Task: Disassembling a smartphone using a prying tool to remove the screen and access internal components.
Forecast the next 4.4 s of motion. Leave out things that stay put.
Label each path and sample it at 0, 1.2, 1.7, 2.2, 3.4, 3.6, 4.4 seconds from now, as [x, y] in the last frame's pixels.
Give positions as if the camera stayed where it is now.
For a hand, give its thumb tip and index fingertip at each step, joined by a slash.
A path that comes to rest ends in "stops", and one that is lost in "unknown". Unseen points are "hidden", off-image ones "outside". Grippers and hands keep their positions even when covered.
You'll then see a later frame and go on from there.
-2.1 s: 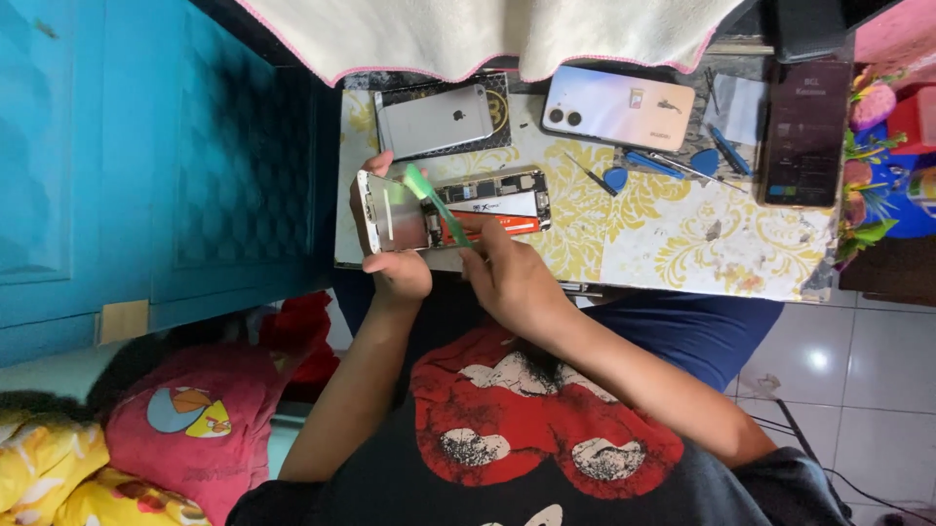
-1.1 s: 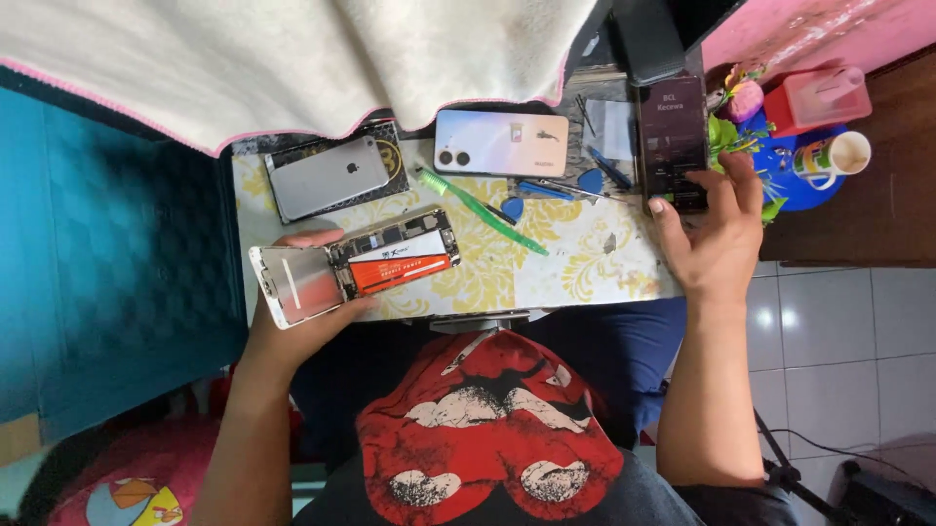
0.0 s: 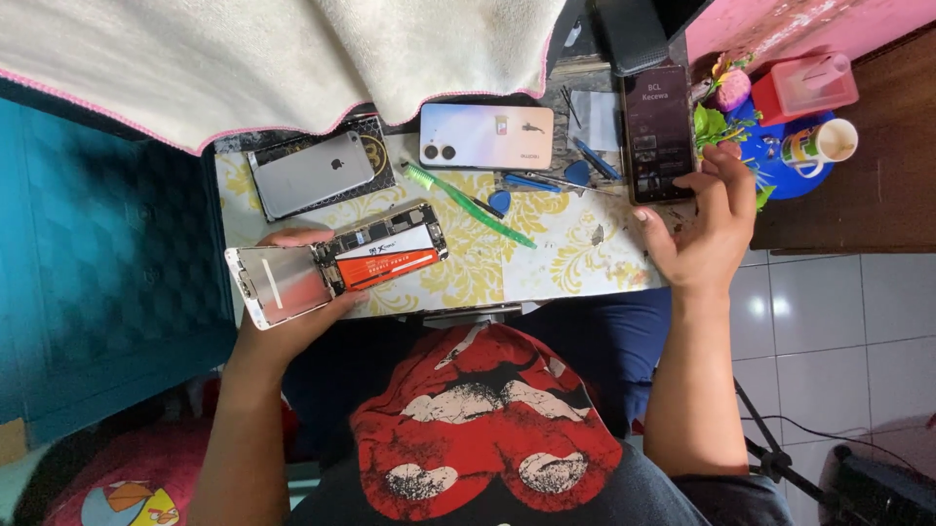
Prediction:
opened smartphone with orange battery: [339, 264] [330, 279] [323, 273] [359, 272] [341, 297] [390, 315] [398, 319]
left hand: [360, 298]/[297, 243] [357, 300]/[294, 256] [347, 298]/[293, 236] [289, 325]/[306, 207] [254, 270]/[351, 230] [300, 274]/[399, 243] [309, 275]/[416, 248]
right hand: [634, 207]/[679, 181] [400, 293]/[368, 226] [390, 291]/[378, 243] [387, 312]/[384, 253] [396, 365]/[404, 310] [477, 254]/[475, 234] [470, 230]/[478, 220]

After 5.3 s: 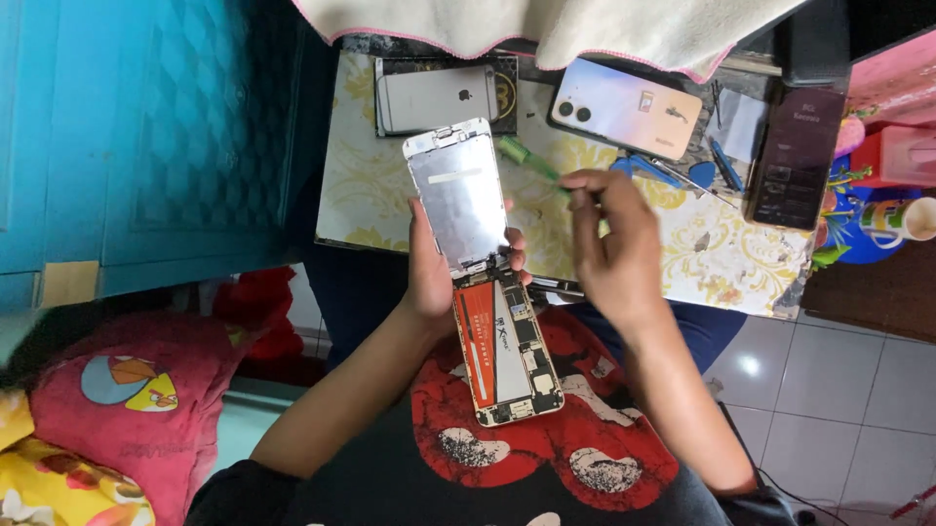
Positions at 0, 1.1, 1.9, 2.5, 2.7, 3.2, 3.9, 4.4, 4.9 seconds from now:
opened smartphone with orange battery: [481, 276] [492, 293] [496, 294] [496, 294] [497, 293] [495, 300] [501, 308] stops
green toothbrush: [544, 169] [585, 165] stops
small black precision screwdriver: [576, 191] [611, 206] [581, 210] [582, 211] [585, 210] [587, 217] [599, 235] [576, 232] [595, 232]
left hand: [410, 205]/[513, 206] [441, 199]/[538, 232] [447, 201]/[552, 238] [448, 206]/[558, 236] [445, 208]/[559, 235] [446, 209]/[545, 250] [458, 215]/[568, 261] [452, 210]/[551, 254] [452, 216]/[551, 255]
right hand: [581, 194]/[564, 186] [596, 205]/[642, 178] [565, 218]/[617, 179] [565, 219]/[620, 178] [588, 212]/[628, 167] [601, 235]/[599, 208] [571, 251]/[600, 222] [579, 245]/[589, 230] [590, 242]/[623, 223]

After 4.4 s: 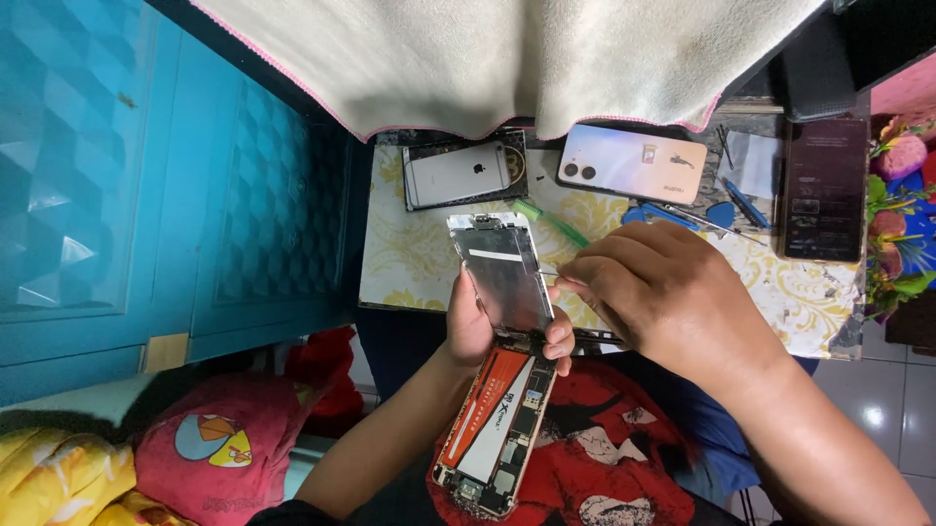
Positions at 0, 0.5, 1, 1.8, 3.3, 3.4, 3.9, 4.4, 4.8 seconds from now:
opened smartphone with orange battery: [509, 351] [508, 353] [509, 351] [483, 339] [470, 323] [469, 325] [473, 333] [470, 332] [467, 327]
small black precision screwdriver: [567, 278] [588, 276] [563, 277] [541, 268] [522, 237] [532, 237] [542, 254] [535, 246] [523, 244]
left hand: [464, 265]/[557, 299] [464, 270]/[555, 300] [467, 266]/[562, 298] [428, 253]/[536, 275] [412, 243]/[523, 259] [408, 241]/[524, 260] [421, 258]/[529, 265] [415, 250]/[527, 262] [409, 241]/[527, 256]
right hand: [565, 289]/[575, 275] [582, 286]/[606, 266] [576, 281]/[574, 269] [535, 258]/[545, 257] [515, 235]/[523, 239] [514, 238]/[516, 233] [516, 252]/[521, 237] [511, 249]/[521, 247] [517, 243]/[512, 242]

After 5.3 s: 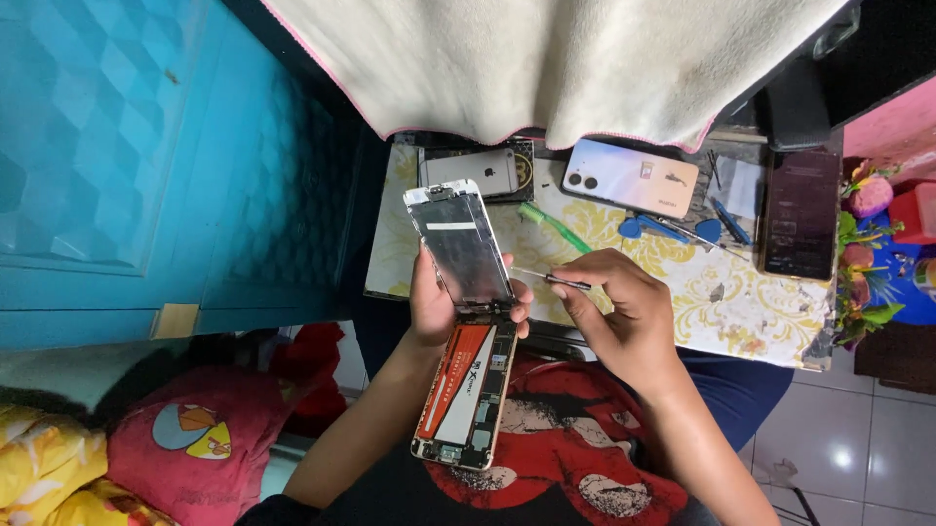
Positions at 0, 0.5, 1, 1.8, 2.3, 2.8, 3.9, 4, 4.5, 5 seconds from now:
opened smartphone with orange battery: [471, 321] [467, 316] [471, 318] [475, 321] [479, 321] [479, 318] [438, 247] [447, 251] [477, 268] [487, 263]
small black precision screwdriver: [557, 279] [564, 252] hidden hidden hidden hidden hidden hidden hidden hidden
left hand: [428, 252]/[520, 257] [410, 248]/[506, 253] [428, 254]/[505, 258] [435, 239]/[512, 262] [446, 246]/[521, 264] [429, 241]/[520, 260] [355, 233]/[427, 191] [371, 244]/[435, 206] [393, 279]/[459, 224] [435, 286]/[466, 217]
right hand: [560, 287]/[556, 272] [576, 256]/[572, 252] [546, 261]/[530, 249] [520, 242]/[513, 268] [524, 242]/[510, 265] [513, 236]/[509, 266] [544, 255]/[532, 235] [540, 254]/[538, 233] [546, 255]/[567, 197] [477, 320]/[468, 266]

